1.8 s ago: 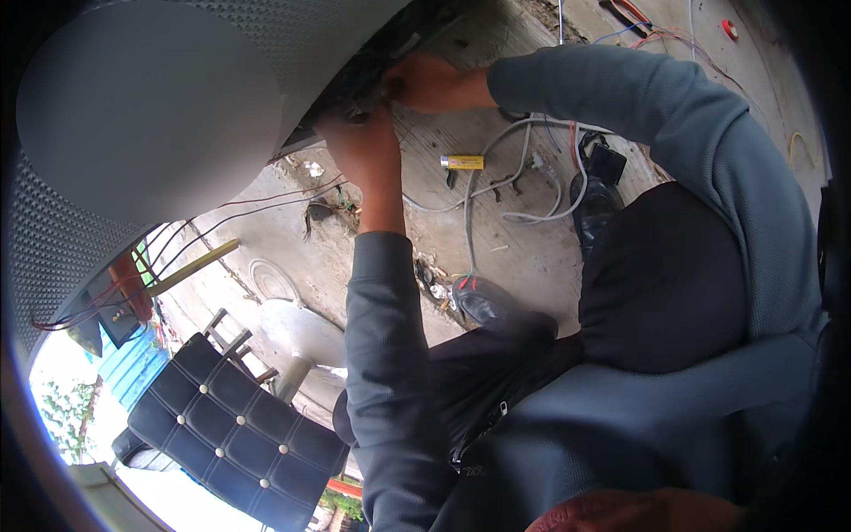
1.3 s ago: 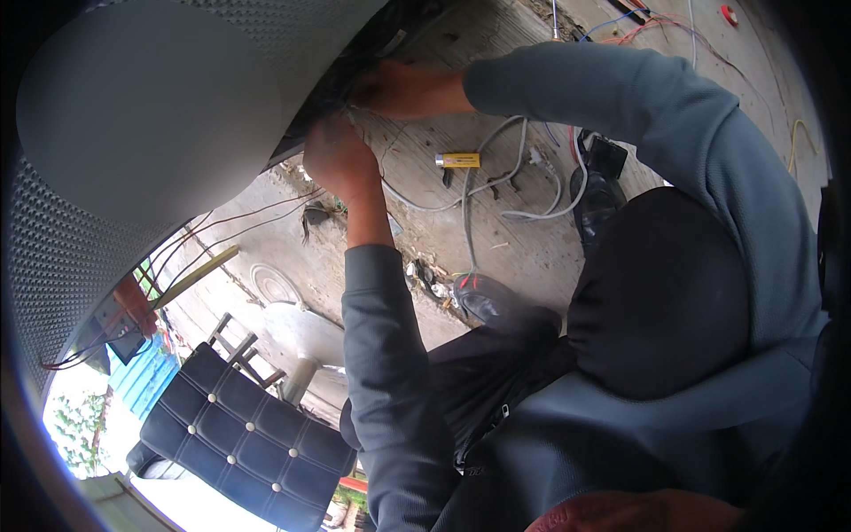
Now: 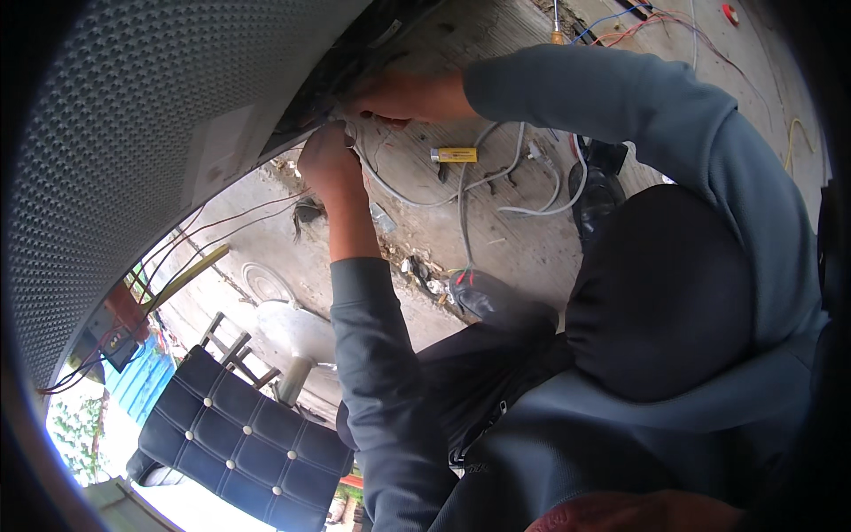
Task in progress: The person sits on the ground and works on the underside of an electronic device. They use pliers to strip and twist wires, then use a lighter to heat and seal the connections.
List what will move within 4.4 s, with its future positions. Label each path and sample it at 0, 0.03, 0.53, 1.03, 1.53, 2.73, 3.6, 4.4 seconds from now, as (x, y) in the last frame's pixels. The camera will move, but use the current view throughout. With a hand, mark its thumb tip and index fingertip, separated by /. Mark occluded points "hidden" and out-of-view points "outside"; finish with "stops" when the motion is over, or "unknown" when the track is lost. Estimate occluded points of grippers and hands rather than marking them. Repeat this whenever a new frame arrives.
left hand: (339, 124)/(342, 124) (340, 123)/(343, 123) (327, 122)/(332, 125) (326, 114)/(324, 112) (333, 99)/(328, 108) (338, 103)/(334, 112) (340, 98)/(331, 113) (333, 122)/(332, 116)
right hand: (356, 112)/(367, 116) (349, 111)/(362, 117) (344, 96)/(352, 106) (327, 102)/(338, 107) (341, 105)/(354, 112) (380, 142)/(386, 146) (355, 120)/(367, 129) (356, 111)/(368, 119)

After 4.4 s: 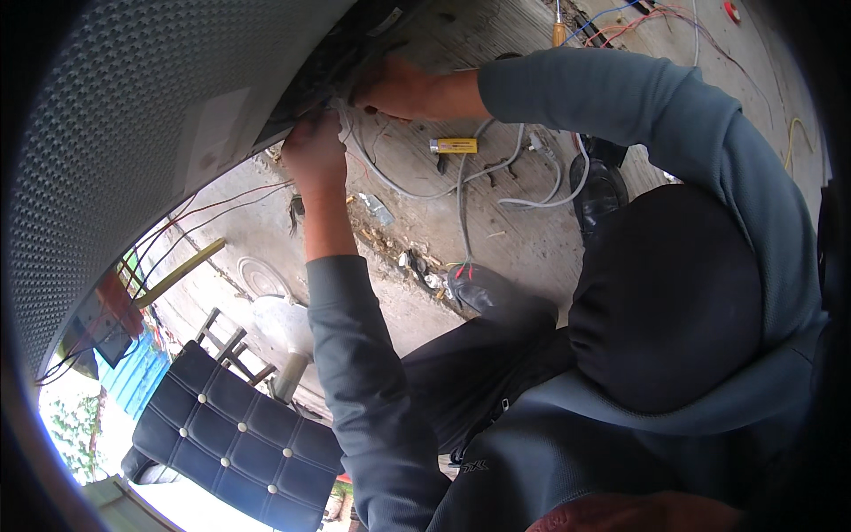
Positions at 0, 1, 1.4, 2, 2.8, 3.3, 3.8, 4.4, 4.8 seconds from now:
thin red and black wires: (234, 203) (225, 215) (228, 206) (230, 203) (231, 203) (231, 204) (231, 204) (229, 188) (230, 186)
left hand: (331, 113)/(330, 108) (321, 118)/(322, 108) (312, 105)/(318, 103) (317, 104)/(322, 99) (328, 93)/(331, 92) (327, 87)/(332, 86) (330, 98)/(330, 88) (331, 97)/(325, 98) (336, 89)/(330, 91)
right hand: (355, 101)/(366, 109) (358, 102)/(355, 99) (341, 96)/(344, 96) (352, 85)/(355, 81) (347, 89)/(339, 75) (348, 93)/(339, 79) (336, 87)/(335, 80) (341, 88)/(335, 90) (361, 85)/(360, 85)

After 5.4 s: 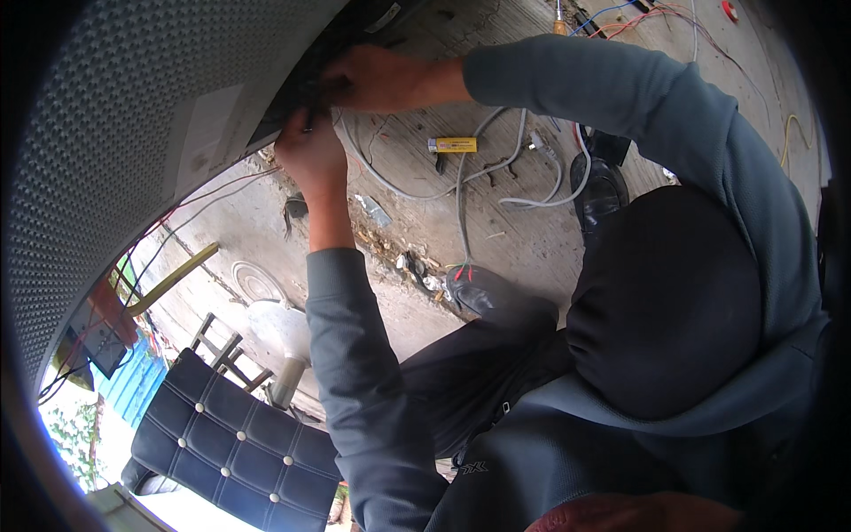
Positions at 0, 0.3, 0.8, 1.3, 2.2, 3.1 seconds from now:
left hand: (320, 103)/(317, 100) (323, 104)/(321, 97) (324, 110)/(323, 103) (329, 104)/(326, 95) (327, 103)/(328, 96) (332, 90)/(333, 90)
right hand: (326, 99)/(325, 94) (331, 102)/(326, 95) (352, 80)/(356, 76) (333, 93)/(345, 100) (343, 85)/(345, 92) (342, 86)/(347, 96)

